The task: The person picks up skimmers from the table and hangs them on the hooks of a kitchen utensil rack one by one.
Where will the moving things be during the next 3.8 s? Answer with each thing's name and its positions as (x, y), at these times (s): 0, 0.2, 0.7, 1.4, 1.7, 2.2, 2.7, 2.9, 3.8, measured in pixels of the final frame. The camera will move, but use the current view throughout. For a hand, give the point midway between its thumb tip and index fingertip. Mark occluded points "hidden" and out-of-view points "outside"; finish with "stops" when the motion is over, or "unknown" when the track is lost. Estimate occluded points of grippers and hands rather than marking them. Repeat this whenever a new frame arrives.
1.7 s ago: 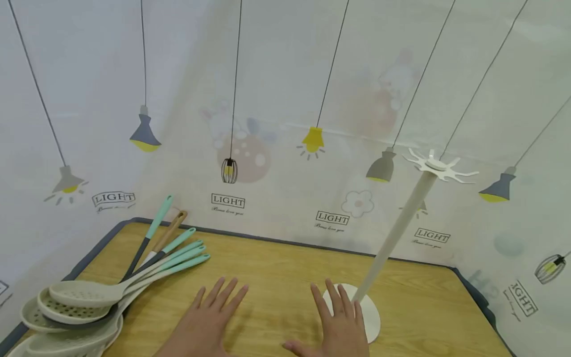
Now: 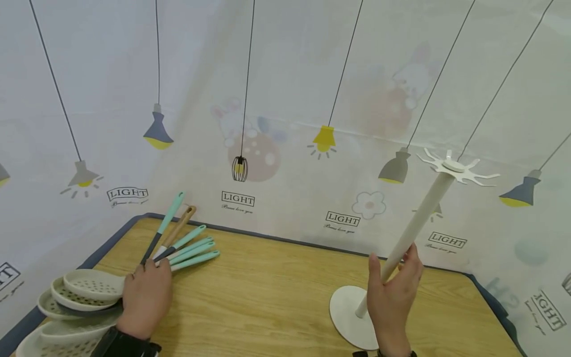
white utensil rack with hooks: (408, 236) (408, 237) (408, 237) (406, 238) (403, 245) (404, 247) (396, 252) (389, 251) (372, 253)
white skimmer with mint handle: (145, 273) (146, 273) (144, 271) (143, 270) (142, 268) (143, 267) (143, 262) stops
left hand: (170, 266) (166, 266) (154, 261) (148, 265) (148, 264) (149, 263) (151, 258) stops
right hand: (387, 244) (385, 241) (381, 241) (378, 246) (373, 255) (372, 258) (365, 259) (360, 260) (345, 263)

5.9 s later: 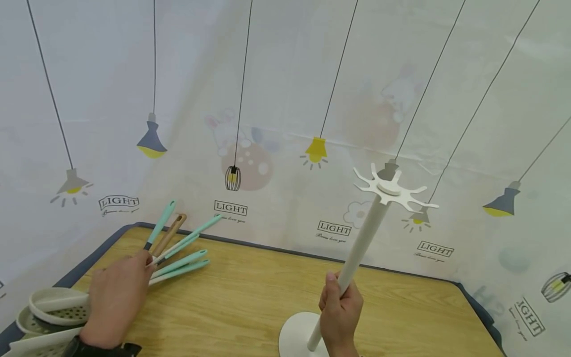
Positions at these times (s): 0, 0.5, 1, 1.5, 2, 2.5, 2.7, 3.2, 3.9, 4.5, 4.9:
white skimmer with mint handle: (141, 272) (147, 270) (151, 270) (154, 269) (157, 268) (162, 270) (165, 271) (170, 273) (181, 274) (194, 271) (195, 269)
left hand: (161, 263) (165, 264) (169, 263) (173, 262) (176, 261) (181, 263) (183, 264) (189, 266) (196, 269) (208, 262) (210, 264)

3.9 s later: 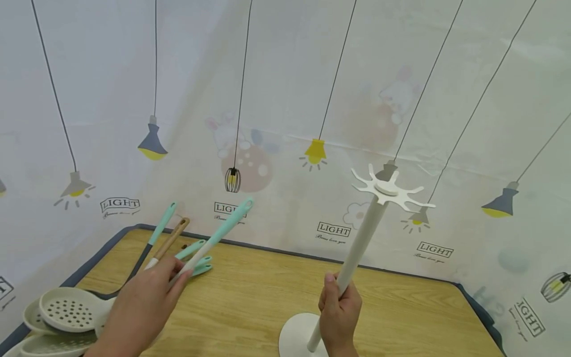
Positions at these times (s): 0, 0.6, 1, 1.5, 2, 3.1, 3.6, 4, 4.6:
white skimmer with mint handle: (181, 275) (194, 272) (195, 270) (196, 269) (190, 262) (187, 257) (200, 260) (213, 262) (231, 264)
left hand: (196, 269) (208, 263) (209, 265) (211, 264) (202, 262) (200, 261) (213, 267) (225, 269) (241, 272)

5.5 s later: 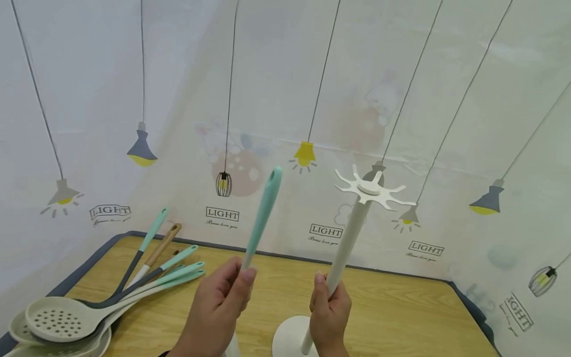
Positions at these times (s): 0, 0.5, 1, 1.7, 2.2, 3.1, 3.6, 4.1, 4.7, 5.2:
white skimmer with mint handle: (245, 266) (258, 265) (272, 262) (287, 264) (294, 265) (302, 266) (307, 268) (309, 268) (311, 270) (312, 271)
left hand: (256, 273) (268, 272) (283, 267) (295, 267) (303, 269) (310, 271) (317, 272) (317, 272) (313, 281) (313, 288)

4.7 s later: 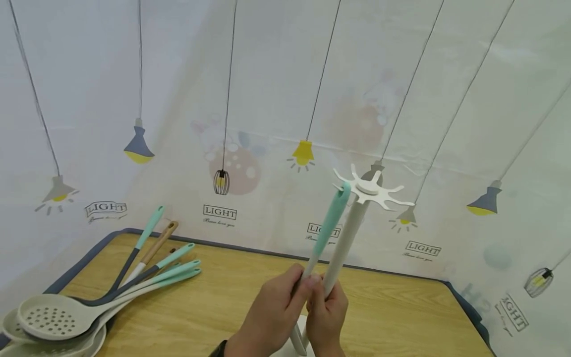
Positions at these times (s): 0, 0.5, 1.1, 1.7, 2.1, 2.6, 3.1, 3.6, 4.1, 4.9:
white skimmer with mint handle: (309, 270) (307, 272) (296, 266) stops
left hand: (310, 281) (310, 287) (292, 267) (239, 281) (203, 274) (178, 281) (152, 272) (152, 274) (154, 278) (155, 281)
right hand: (313, 275) (313, 275) (312, 275) (313, 276) (314, 276) (313, 276) (313, 276) (313, 276) (313, 276) (324, 277)

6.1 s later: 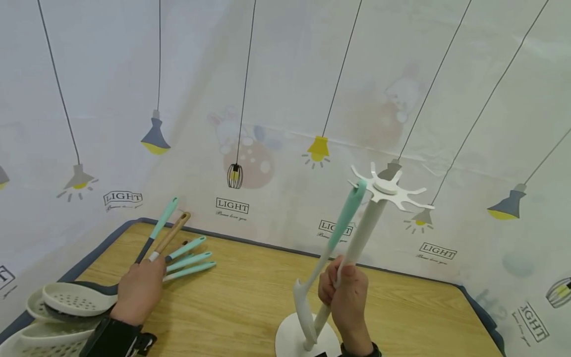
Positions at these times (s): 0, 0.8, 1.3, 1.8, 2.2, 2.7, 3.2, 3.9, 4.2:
white utensil rack with hooks: (349, 261) (355, 262) (343, 265) (341, 268) (336, 269) (341, 271) stops
right hand: (339, 269) (338, 272) (326, 272) (322, 272) stops

